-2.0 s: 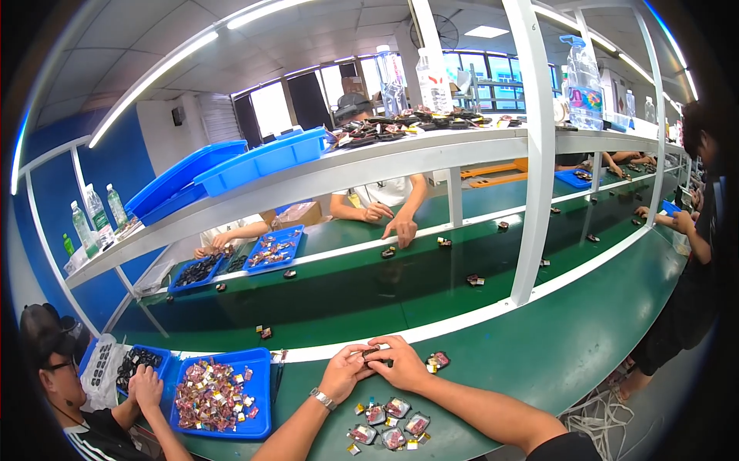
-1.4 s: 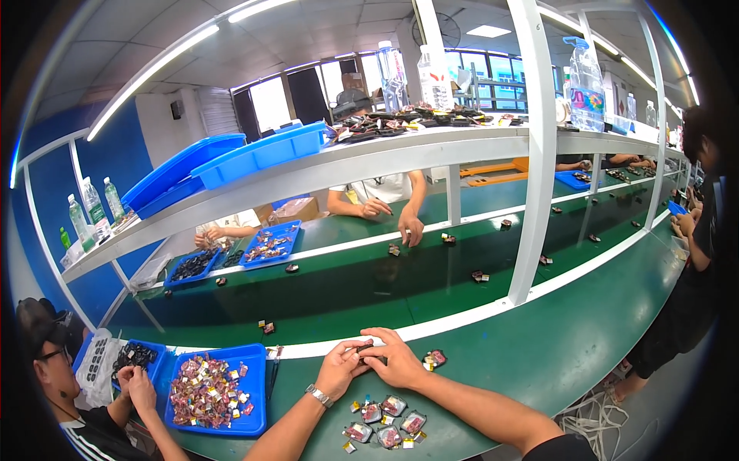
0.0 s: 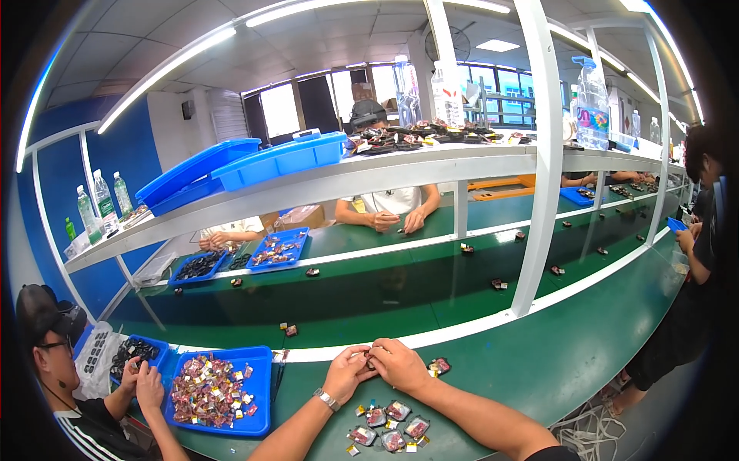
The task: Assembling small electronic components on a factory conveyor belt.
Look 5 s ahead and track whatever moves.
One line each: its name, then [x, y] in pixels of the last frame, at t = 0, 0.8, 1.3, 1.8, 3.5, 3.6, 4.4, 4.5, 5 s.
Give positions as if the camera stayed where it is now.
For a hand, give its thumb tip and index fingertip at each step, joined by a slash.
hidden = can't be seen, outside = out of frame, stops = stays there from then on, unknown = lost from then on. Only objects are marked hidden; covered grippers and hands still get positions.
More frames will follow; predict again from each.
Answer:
small black casing with circuit board: [369, 360] [374, 352] [398, 308] [469, 295] stops
small black casing with circuit board: hidden hidden [399, 370] [387, 378] [384, 366] [385, 366] [380, 366] stops
left hand: [365, 357]/[367, 349] [366, 360]/[366, 348] [361, 358]/[363, 349] [381, 367]/[388, 361] [374, 368]/[380, 356] stops
right hand: [375, 361]/[375, 354] [377, 349]/[379, 346] [406, 332]/[408, 318] [400, 381]/[382, 358] [384, 373]/[383, 367] [384, 373]/[383, 367] [380, 374]/[376, 367] [380, 372]/[377, 365] [386, 370]/[385, 363]

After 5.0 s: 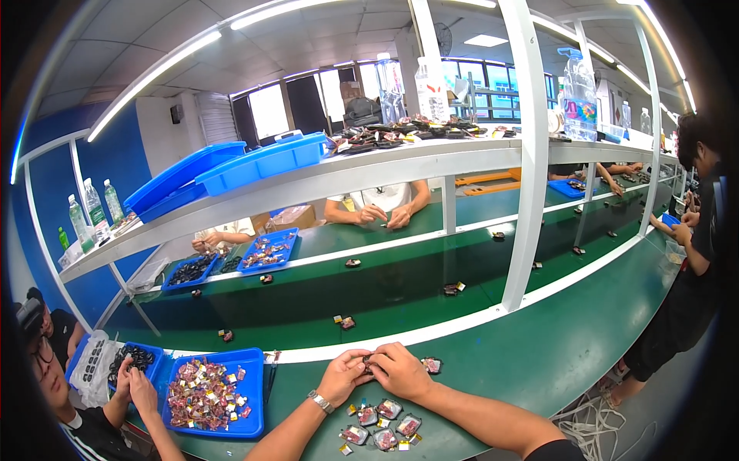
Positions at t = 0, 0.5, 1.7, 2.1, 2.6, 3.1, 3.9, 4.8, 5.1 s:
small black casing with circuit board: [368, 363] [370, 365] [478, 288] stops
small black casing with circuit board: [346, 323] [346, 323] [357, 321] [349, 371] [351, 366] stops
left hand: [363, 363]/[367, 354] [366, 363]/[370, 355] [349, 352]/[351, 347] [352, 354]/[366, 351] [360, 358]/[364, 348] [359, 362]/[363, 351] [361, 368]/[365, 354] [357, 364]/[362, 353] [355, 364]/[360, 353]
right hand: [375, 369]/[374, 362] [374, 368]/[376, 361] [367, 322]/[380, 308] [377, 369]/[360, 347] [370, 361]/[367, 353] [372, 370]/[370, 366] [369, 372]/[367, 367] [366, 369]/[362, 364] [365, 368]/[361, 361]

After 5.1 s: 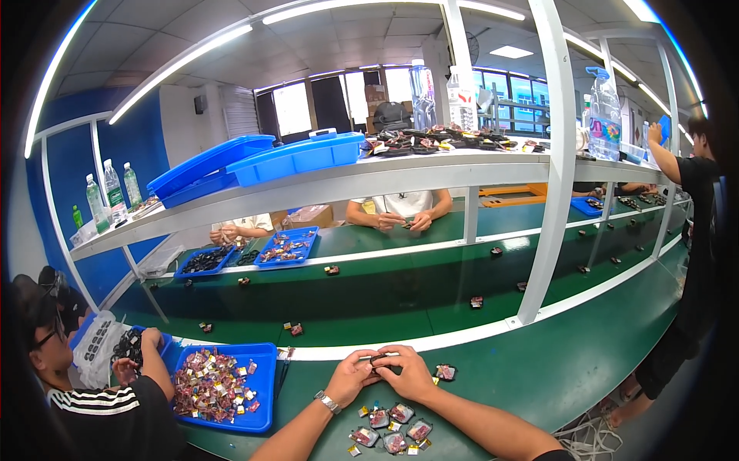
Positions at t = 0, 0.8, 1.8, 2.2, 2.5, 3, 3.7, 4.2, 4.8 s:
small black casing with circuit board: [378, 364] [372, 362] [384, 361] [381, 362] [412, 315] [481, 299] stops
small black casing with circuit board: [446, 372] [446, 372] [446, 372] [446, 372] [446, 372] [446, 372] [383, 378] stops
right hand: [380, 370]/[376, 363] [378, 366]/[377, 359] [380, 363]/[383, 356] [380, 367]/[381, 360] [418, 308]/[421, 306] [447, 384]/[453, 354] [396, 384]/[384, 363] [391, 382]/[388, 376] [387, 382]/[385, 376]

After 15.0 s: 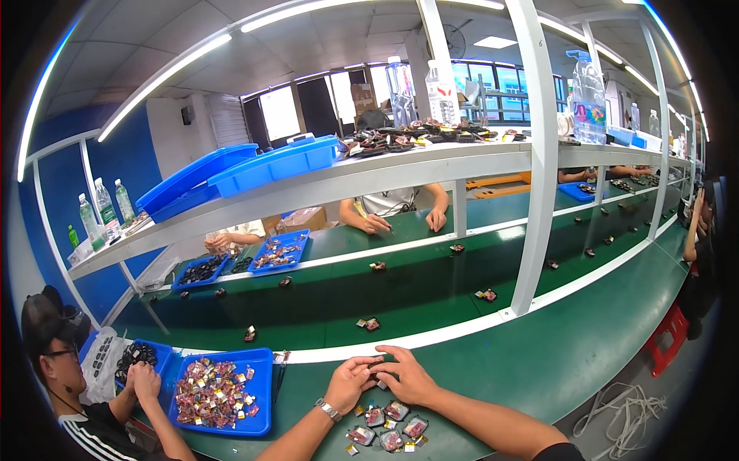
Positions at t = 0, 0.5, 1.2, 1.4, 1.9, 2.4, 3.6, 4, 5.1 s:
small black casing with circuit board: [375, 369] [373, 370] [465, 341] [484, 336] stops
small black casing with circuit board: [488, 295] [488, 295] [488, 295] [486, 290] [443, 298] [321, 384] [360, 373] [366, 371] [379, 366]
left hand: [370, 369]/[372, 361] [369, 369]/[372, 362] [372, 370]/[378, 362] [373, 372]/[378, 366] [374, 371]/[382, 365] [373, 369]/[386, 369] [375, 377]/[381, 363] [373, 375]/[379, 362] [369, 372]/[371, 362]
right hand: [381, 376]/[375, 369] [380, 374]/[378, 369] [464, 344]/[465, 337] [486, 309]/[487, 298] [467, 306]/[461, 285] [395, 380]/[375, 362] [385, 378]/[384, 373] [382, 378]/[379, 372] [378, 379]/[372, 372]

